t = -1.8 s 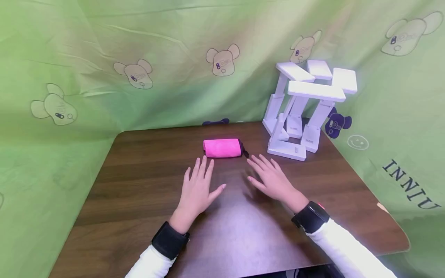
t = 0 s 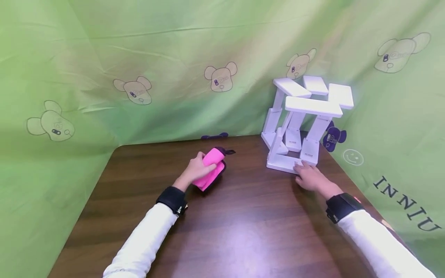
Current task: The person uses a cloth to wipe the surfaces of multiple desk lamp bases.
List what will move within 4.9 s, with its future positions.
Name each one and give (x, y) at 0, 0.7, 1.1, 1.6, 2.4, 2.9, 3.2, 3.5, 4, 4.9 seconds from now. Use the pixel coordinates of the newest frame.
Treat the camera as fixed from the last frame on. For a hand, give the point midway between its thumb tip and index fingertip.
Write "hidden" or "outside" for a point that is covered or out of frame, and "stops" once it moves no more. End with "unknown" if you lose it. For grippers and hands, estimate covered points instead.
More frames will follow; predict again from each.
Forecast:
rolled pink cloth with black trim: (211, 168) (199, 176) (211, 180) (249, 173) (242, 186) (247, 174) (246, 185) (249, 173) (242, 190) (235, 191)
white folding desk lamp: (280, 137) (254, 150) (246, 156) stops
left hand: (210, 164) (197, 172) (211, 177) (248, 175) (244, 185) (245, 175) (245, 188) (245, 175) (244, 192) (234, 188)
right hand: (298, 176) (253, 198) (250, 197) (253, 204) (252, 206) stops

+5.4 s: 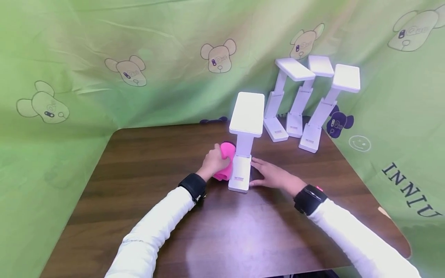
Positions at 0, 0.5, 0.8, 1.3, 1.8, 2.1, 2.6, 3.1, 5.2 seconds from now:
rolled pink cloth with black trim: (227, 161) (225, 164) (218, 187) (227, 164) (228, 207) (256, 190) (243, 192) (245, 192) (240, 175)
left hand: (224, 155) (225, 158) (224, 175) (227, 155) (235, 200) (254, 195) (243, 194) (243, 193) (238, 165)
right hand: (251, 176) (245, 174) (246, 174) (246, 172) (247, 168) (248, 167) (247, 167) (247, 167) (248, 153)

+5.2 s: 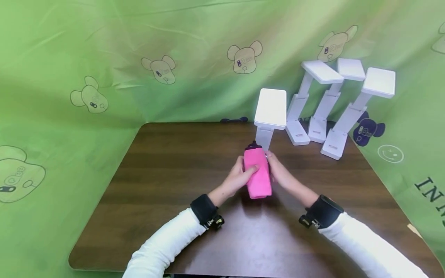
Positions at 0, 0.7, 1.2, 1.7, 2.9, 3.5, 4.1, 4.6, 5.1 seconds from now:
rolled pink cloth with black trim: (257, 173) (278, 163) (277, 186) hidden (252, 181) (251, 169) (254, 191) (252, 179) (257, 179)
white folding desk lamp: (264, 138) (263, 140) (259, 140) (253, 142) (234, 140) stops
left hand: (256, 164) (257, 175) (256, 176) (250, 179) (232, 174) stops
right hand: (267, 152) (284, 151) (269, 174) unknown

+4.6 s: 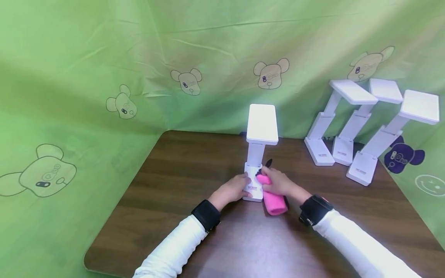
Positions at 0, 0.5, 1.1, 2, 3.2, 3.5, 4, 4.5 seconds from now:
rolled pink cloth with black trim: (272, 195) (277, 196) (283, 197) (287, 219) (317, 216) (315, 216) (316, 218) (311, 218)
white folding desk lamp: (256, 154) (255, 153) (254, 152) (254, 152) (185, 124) (180, 123) (171, 122) (165, 120)
left hand: (253, 191) (252, 190) (252, 189) (255, 188) (193, 155) (183, 155) (174, 152) (172, 152)

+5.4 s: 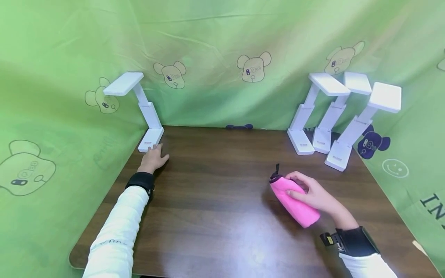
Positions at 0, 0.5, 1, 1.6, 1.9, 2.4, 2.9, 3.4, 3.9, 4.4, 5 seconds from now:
rolled pink cloth with black trim: (294, 202) (276, 182) (235, 178) (216, 175) (219, 176) (249, 172) (246, 170) (251, 185) (250, 181) (239, 191) (238, 184)
white folding desk lamp: (301, 117) (301, 117) (301, 117) (301, 120) (287, 133) (248, 151) stops
left hand: (161, 150) (222, 151) (238, 165) (218, 162) (221, 162) (253, 173) (248, 173) (251, 187) (251, 185) (239, 196) (239, 188)
right hand: (290, 190) (278, 169) (287, 151) (299, 163) (282, 179) (250, 205) (254, 215) (255, 220) (256, 220) (256, 197) (251, 184)

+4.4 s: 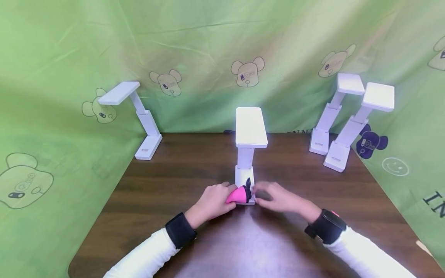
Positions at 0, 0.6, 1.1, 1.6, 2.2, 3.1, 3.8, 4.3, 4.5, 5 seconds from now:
rolled pink cloth with black trim: (237, 195) (236, 188) (238, 202) (259, 211) (237, 206) (239, 208) (259, 211) (208, 192) (218, 179) (230, 180)
left hand: (237, 200) (236, 192) (238, 206) (260, 214) (238, 209) (240, 212) (259, 214) (218, 187) (221, 168) (232, 173)
right hand: (254, 201) (249, 188) (251, 185) (251, 181) (251, 184) (250, 186) stops

